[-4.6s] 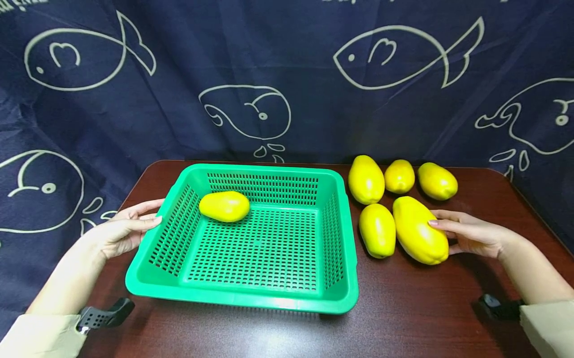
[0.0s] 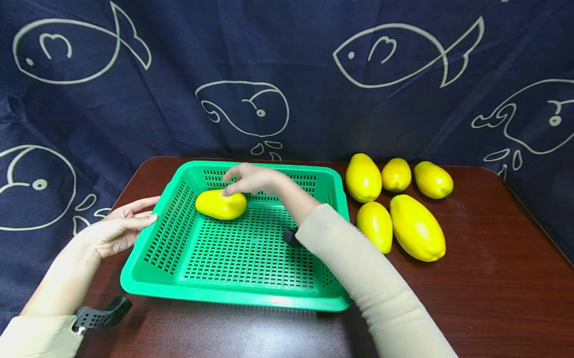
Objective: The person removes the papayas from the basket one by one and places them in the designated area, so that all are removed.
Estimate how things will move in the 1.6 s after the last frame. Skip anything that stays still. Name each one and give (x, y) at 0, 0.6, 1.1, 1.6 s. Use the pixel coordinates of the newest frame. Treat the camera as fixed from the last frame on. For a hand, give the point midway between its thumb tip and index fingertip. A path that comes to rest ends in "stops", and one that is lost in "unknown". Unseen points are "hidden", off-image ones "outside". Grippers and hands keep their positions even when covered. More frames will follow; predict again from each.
yellow papaya: (222, 205) (215, 217) stops
right hand: (227, 188) (215, 209) (214, 216) (213, 217)

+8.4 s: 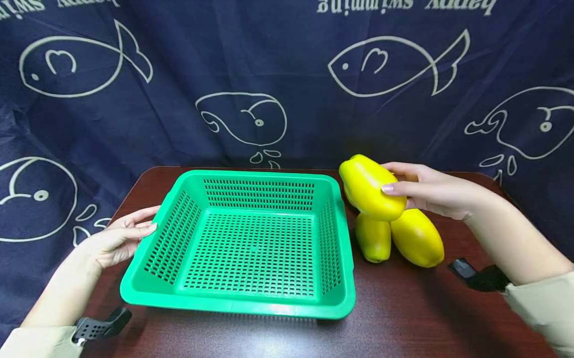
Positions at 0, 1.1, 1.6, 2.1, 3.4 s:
yellow papaya: (372, 188) (423, 194) (436, 197) (447, 200) hidden
right hand: (381, 180) (434, 190) unknown

